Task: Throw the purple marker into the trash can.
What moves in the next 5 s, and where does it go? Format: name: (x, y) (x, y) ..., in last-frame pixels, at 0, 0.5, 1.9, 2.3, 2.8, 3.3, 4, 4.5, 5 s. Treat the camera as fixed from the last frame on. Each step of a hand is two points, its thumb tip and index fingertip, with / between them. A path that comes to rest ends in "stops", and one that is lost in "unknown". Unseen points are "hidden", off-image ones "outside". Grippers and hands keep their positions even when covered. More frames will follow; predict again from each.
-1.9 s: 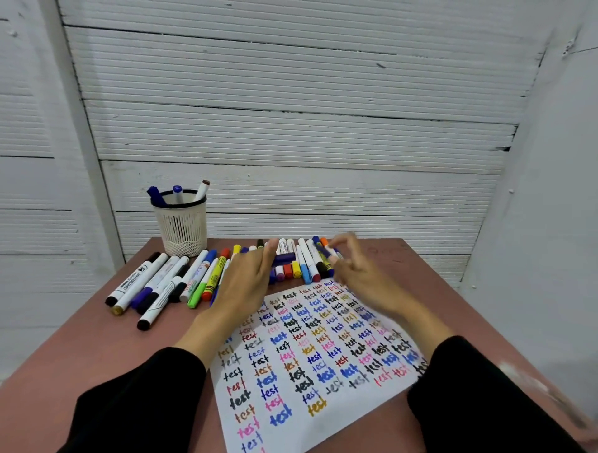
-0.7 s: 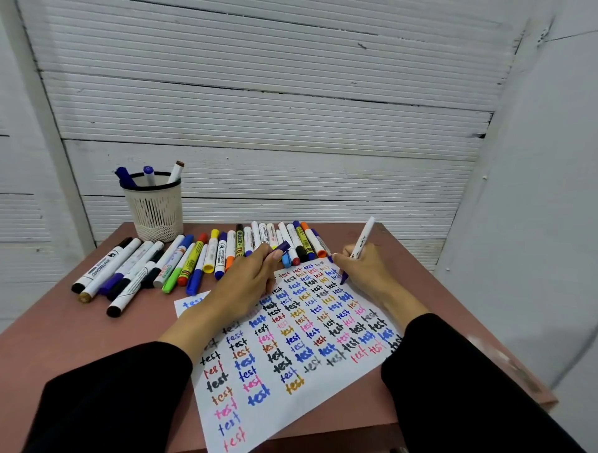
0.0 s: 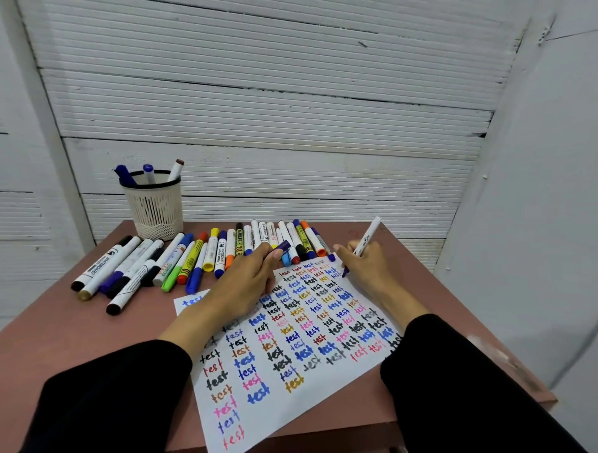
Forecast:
white marker with purple cap: (363, 243) (362, 243) (316, 252) (304, 252) (300, 248) (465, 241) (506, 448) hidden hidden
left hand: (280, 250)/(274, 270) (283, 252)/(276, 271) (282, 256)/(282, 254) (277, 250)/(277, 244) (272, 238)/(274, 230) (417, 242)/(412, 241) (482, 304)/(462, 318) (482, 303)/(469, 321) (472, 290)/(462, 304)
right hand: (336, 246)/(350, 260) (338, 247)/(350, 260) (316, 250)/(318, 251) (310, 253)/(308, 256) (305, 242)/(307, 250) (510, 223)/(494, 231) (514, 427)/(518, 448) outside (522, 362)/(513, 364)

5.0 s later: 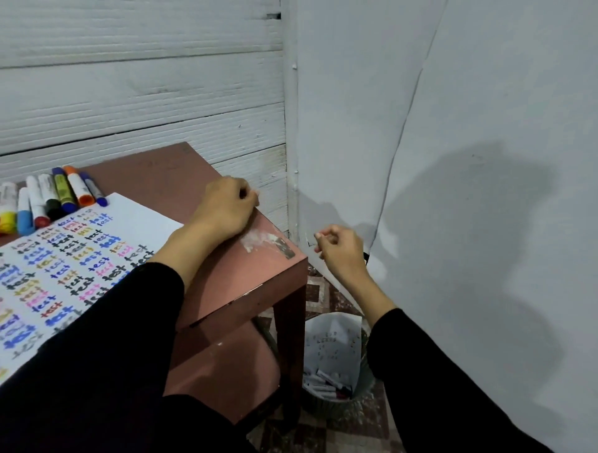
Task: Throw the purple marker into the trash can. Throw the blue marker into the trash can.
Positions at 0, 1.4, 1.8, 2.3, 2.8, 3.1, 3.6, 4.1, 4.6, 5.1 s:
thin silver and blue marker: (93, 189) (72, 189) (36, 206) (41, 220) (133, 127) (169, 165) (154, 183) (160, 179) (162, 178) (156, 179)
left hand: (255, 186)/(252, 204) outside outside outside (5, 201)/(26, 214) outside/(18, 234) stops
right hand: (319, 234)/(314, 238) (83, 172)/(80, 178) (30, 200)/(20, 193) outside/(30, 237) (93, 138)/(77, 132) (121, 155)/(113, 169) (93, 201)/(110, 210) (109, 196)/(120, 203) (109, 196)/(124, 203) (91, 191)/(119, 203)

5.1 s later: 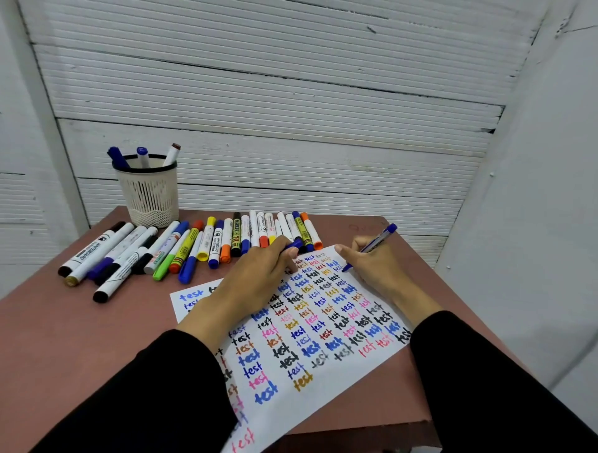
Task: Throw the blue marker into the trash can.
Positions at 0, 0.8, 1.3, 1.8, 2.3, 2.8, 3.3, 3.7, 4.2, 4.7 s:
thin silver and blue marker: (371, 246) (339, 237) (334, 239) (313, 247) (250, 204) (251, 212) (328, 205) (539, 290) outside hidden
left hand: (297, 246)/(293, 258) (275, 251)/(286, 243) (273, 260)/(286, 245) (290, 237)/(290, 253) (227, 192)/(234, 217) (229, 195)/(234, 218) (300, 191)/(296, 210) (468, 276)/(467, 281) (492, 306)/(475, 328) (492, 302)/(469, 321)
right hand: (337, 243)/(355, 260) (338, 232)/(339, 237) (335, 232)/(336, 239) (316, 252)/(313, 244) (271, 202)/(262, 199) (274, 220)/(267, 215) (340, 206)/(335, 205) (586, 316)/(556, 289) outside outside

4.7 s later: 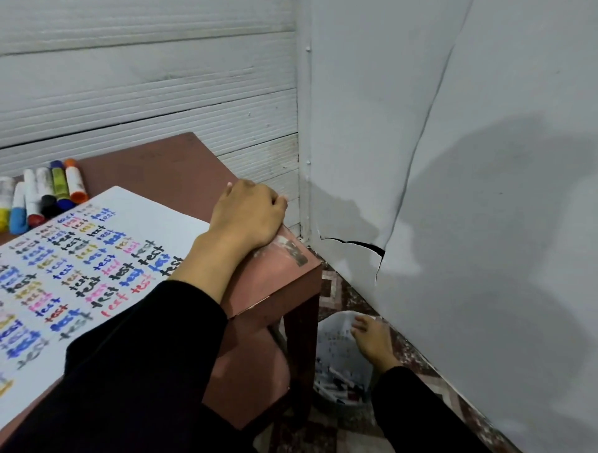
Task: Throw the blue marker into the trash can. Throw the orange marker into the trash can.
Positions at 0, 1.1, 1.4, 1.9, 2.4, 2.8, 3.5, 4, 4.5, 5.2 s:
white marker with orange cap: (75, 180) (75, 180) (68, 173) (66, 139) outside outside outside (96, 121) (118, 162) (119, 165)
left hand: (282, 188)/(274, 215) outside outside outside outside outside outside outside outside outside
right hand: (354, 331)/(357, 322) (75, 192)/(63, 202) (63, 180)/(67, 184) (72, 153)/(71, 152) (21, 185)/outside outside outside (56, 151)/(50, 143) (59, 191)/(82, 184) (77, 195)/(89, 193)

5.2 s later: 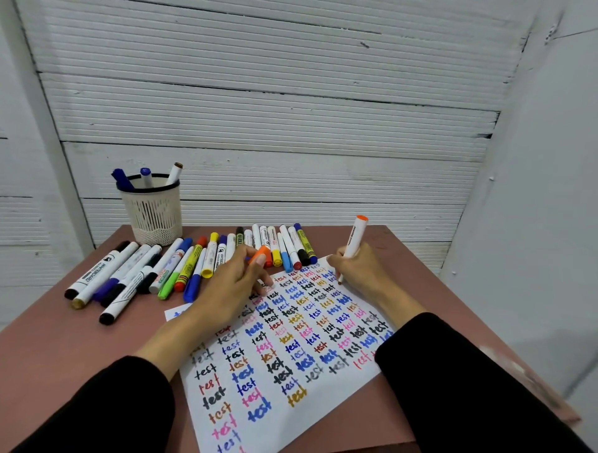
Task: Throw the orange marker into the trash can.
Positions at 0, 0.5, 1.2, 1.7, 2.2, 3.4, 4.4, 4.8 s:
white marker with orange cap: (353, 243) (354, 242) (360, 239) (332, 240) (297, 251) (380, 223) outside outside
left hand: (264, 253)/(266, 260) (264, 252)/(266, 261) (263, 252)/(264, 258) (265, 256)/(262, 254) (268, 261)/(271, 257) (335, 231)/(335, 227) (488, 315)/(477, 327) (489, 314)/(478, 328)
right hand: (327, 257)/(338, 259) (331, 259)/(340, 259) (330, 246)/(342, 254) (311, 235)/(316, 246) (306, 246)/(305, 251) (398, 206)/(402, 218) outside outside

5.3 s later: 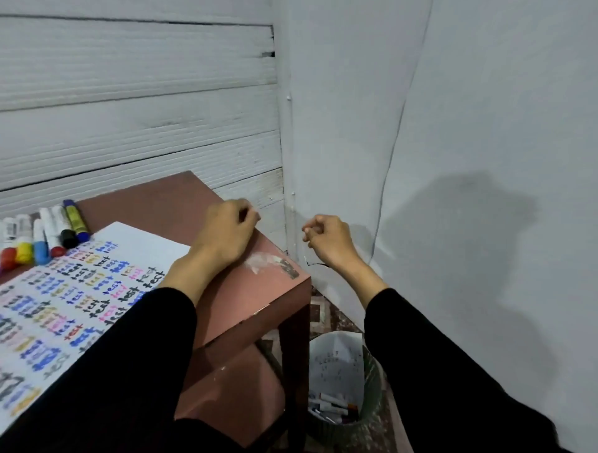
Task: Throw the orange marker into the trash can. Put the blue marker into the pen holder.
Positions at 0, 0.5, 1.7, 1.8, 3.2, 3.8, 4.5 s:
yellow marker with blue cap: (76, 220) (76, 220) (55, 231) (32, 239) (32, 279) outside (17, 252)
left hand: (253, 208)/(257, 221) outside/(4, 264) outside outside outside outside outside
right hand: (309, 231)/(303, 233) (126, 226)/(109, 232) (67, 221)/(50, 221) (32, 234)/(14, 226) outside outside/(22, 231) (9, 238)/(17, 243)

